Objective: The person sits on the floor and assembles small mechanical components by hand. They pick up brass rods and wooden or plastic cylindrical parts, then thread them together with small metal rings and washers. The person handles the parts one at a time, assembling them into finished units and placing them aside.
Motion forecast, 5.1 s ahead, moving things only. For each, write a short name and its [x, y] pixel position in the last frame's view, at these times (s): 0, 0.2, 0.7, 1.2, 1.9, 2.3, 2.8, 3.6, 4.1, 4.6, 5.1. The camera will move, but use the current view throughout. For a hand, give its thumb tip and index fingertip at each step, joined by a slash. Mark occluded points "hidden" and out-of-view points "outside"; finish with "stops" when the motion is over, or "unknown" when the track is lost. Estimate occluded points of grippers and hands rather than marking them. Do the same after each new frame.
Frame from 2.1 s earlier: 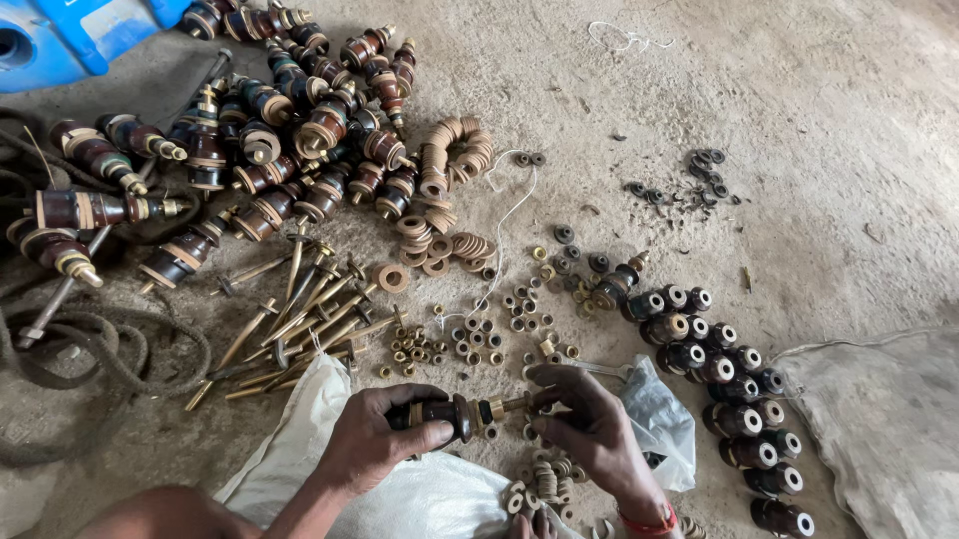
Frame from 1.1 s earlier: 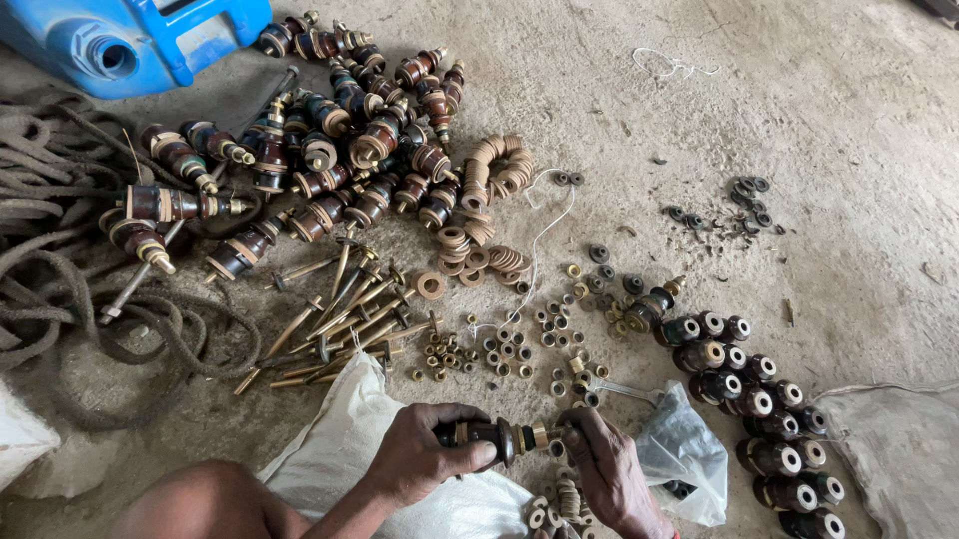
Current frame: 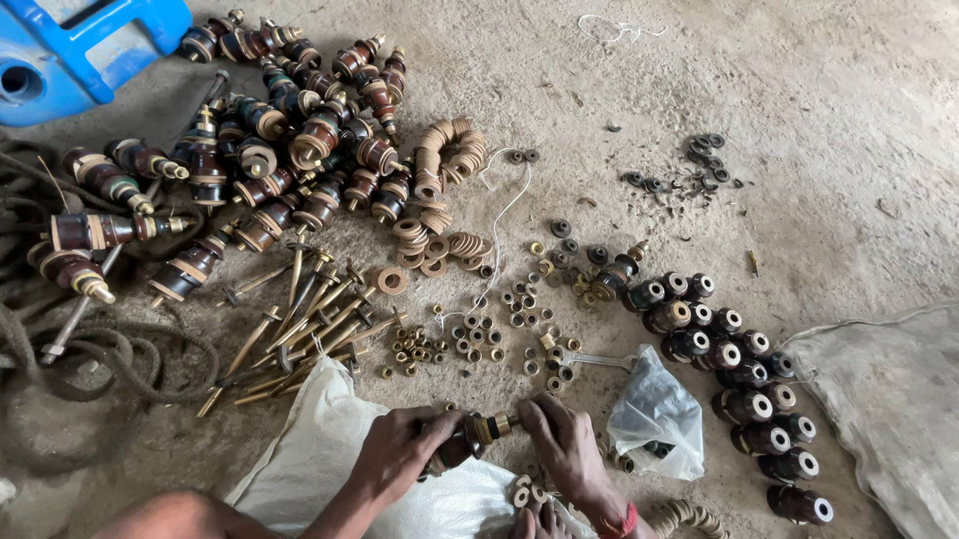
brown ceramic bushing assembly with brass rod: [458, 440] [469, 397] [427, 417] [402, 400] [365, 392] [362, 388] [362, 389] [385, 385] stops
left hand: [452, 414]/[452, 433] [421, 392]/[429, 374] [378, 356]/[411, 363] [346, 378]/[357, 367] [303, 385]/[310, 375] [294, 383]/[300, 370] [299, 385]/[303, 373] [315, 379]/[326, 366] [314, 377]/[330, 365] stops
right hand: [532, 408]/[526, 418] [549, 404]/[545, 439] [490, 470]/[475, 498] [466, 438]/[482, 424] [443, 384]/[437, 392] [442, 434]/[439, 422] [431, 383]/[429, 365] [461, 404]/[457, 386] [468, 408]/[465, 386] [469, 414]/[474, 388] [473, 407]/[473, 393]

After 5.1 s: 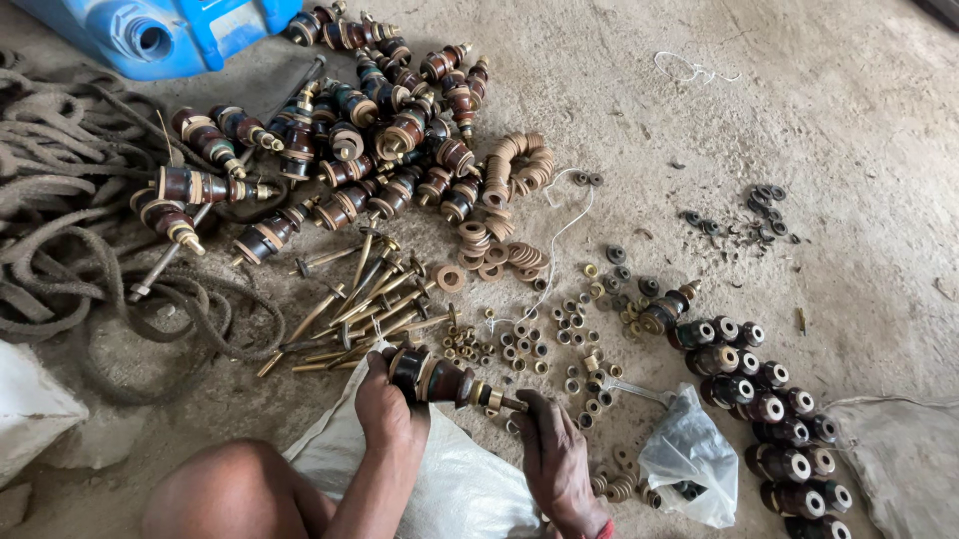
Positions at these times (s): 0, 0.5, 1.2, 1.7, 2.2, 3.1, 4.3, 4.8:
brown ceramic bushing assembly with brass rod: [441, 380] [432, 386] [464, 393] outside outside [545, 527] [503, 538] [480, 531]
left hand: [368, 355]/[393, 347] [361, 347]/[385, 343] [403, 356]/[418, 341] [543, 500]/[558, 507] outside [537, 526]/[535, 505] [522, 509]/[534, 523] [505, 479]/[510, 487]
right hand: [528, 413]/[526, 399] [522, 428]/[518, 414] [546, 424]/[543, 415] [600, 511]/[595, 494] outside [578, 534]/[580, 508] [545, 497]/[547, 495] [527, 490]/[513, 472]

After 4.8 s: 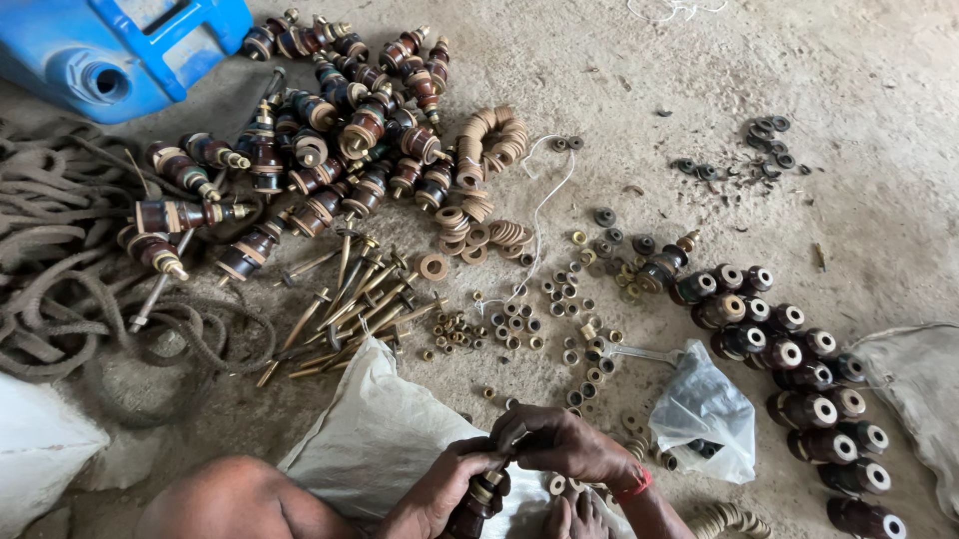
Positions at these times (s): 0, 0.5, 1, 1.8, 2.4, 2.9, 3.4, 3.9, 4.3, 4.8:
brown ceramic bushing assembly with brass rod: [474, 506] [482, 492] [488, 496] [472, 521] [472, 524] [472, 523] [479, 523] [474, 526] stops
left hand: [500, 455]/[507, 462] [496, 455]/[504, 461] [499, 485]/[503, 472] [505, 468]/[516, 477] [507, 473]/[517, 482] stops
right hand: [512, 463]/[499, 448] [491, 372]/[487, 362] [484, 333]/[484, 335] [527, 470]/[522, 454] [523, 471]/[521, 454] [520, 470]/[523, 458] [519, 458]/[534, 456] [537, 445]/[530, 438] [528, 470]/[522, 452] [527, 471]/[526, 459]

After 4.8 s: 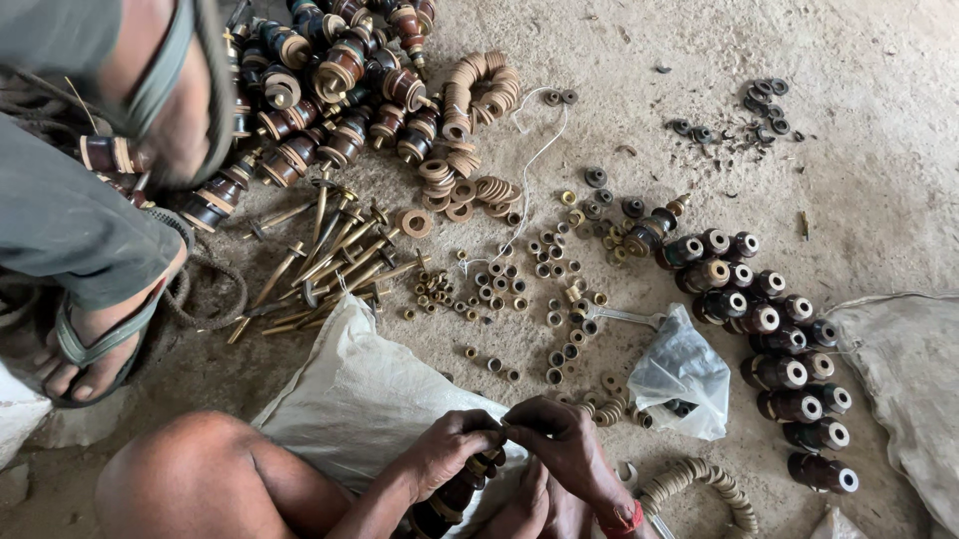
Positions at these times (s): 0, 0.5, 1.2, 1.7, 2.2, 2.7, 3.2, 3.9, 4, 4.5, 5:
brown ceramic bushing assembly with brass rod: [453, 491] [452, 493] [454, 495] [453, 496] [468, 500] [503, 468] [500, 473] [469, 491] [468, 489] [487, 475] [503, 477]
left hand: [498, 436]/[506, 444] [499, 437]/[507, 446] [500, 441]/[511, 447] [500, 443]/[510, 456] [505, 459]/[520, 472] [506, 449]/[505, 453] [506, 456]/[511, 452] [502, 439]/[509, 459] [500, 436]/[512, 456] [500, 447]/[506, 440] [503, 468]/[516, 448]
right hand: [513, 434]/[512, 422] [516, 434]/[513, 421] [509, 435]/[514, 422] [515, 441]/[505, 418] [516, 459]/[513, 434] [507, 431]/[503, 419] [502, 418]/[523, 448] [521, 431]/[508, 407] [519, 433]/[508, 414] [487, 336]/[482, 332] [484, 313]/[478, 305]

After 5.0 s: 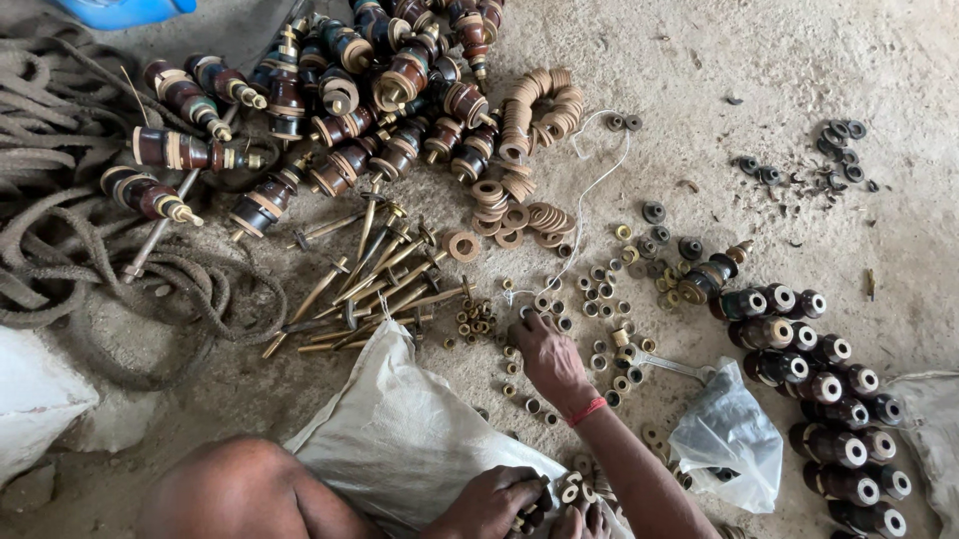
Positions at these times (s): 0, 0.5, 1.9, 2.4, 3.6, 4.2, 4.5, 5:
brown ceramic bushing assembly with brass rod: [524, 517] outside outside stops
left hand: [525, 507]/[540, 486] [536, 496]/[545, 514] [541, 492]/[545, 505] [541, 492]/[544, 505] [540, 500]/[545, 500] [541, 508]/[531, 513] [537, 491]/[540, 502] [541, 497]/[544, 505]
right hand: [520, 341]/[514, 332] [560, 485]/[546, 466] [562, 492]/[550, 476] [560, 496]/[550, 478] [555, 485]/[549, 459] [557, 466]/[573, 491] [555, 490]/[554, 486] [555, 498]/[549, 477]

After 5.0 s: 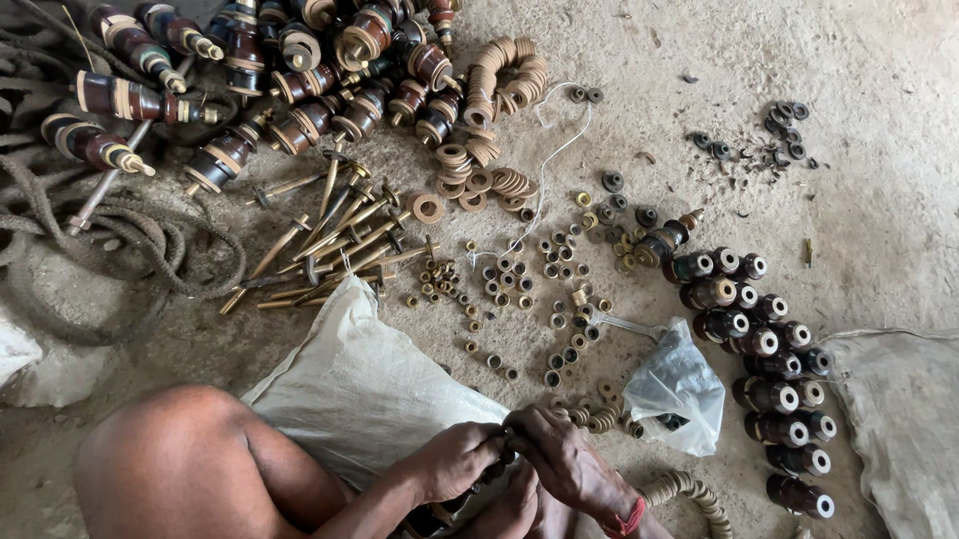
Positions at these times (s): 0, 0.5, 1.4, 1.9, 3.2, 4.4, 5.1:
brown ceramic bushing assembly with brass rod: [462, 496] [487, 476] [509, 429] [504, 426] [480, 433] [506, 430] [502, 435]
small brass hex nut: hidden hidden [462, 389] [458, 394] [459, 400] [478, 396] [478, 405]
left hand: [504, 445]/[507, 454] [500, 442]/[497, 446] [441, 382]/[466, 365] [435, 389]/[455, 371] [445, 396]/[451, 379] [456, 379]/[472, 369] [462, 399]/[471, 384]
right hand: [515, 441]/[510, 422] [514, 439]/[509, 426] [505, 472]/[530, 407] [511, 443]/[537, 402] [487, 441]/[493, 408] [513, 457]/[501, 404] [524, 440]/[504, 405]

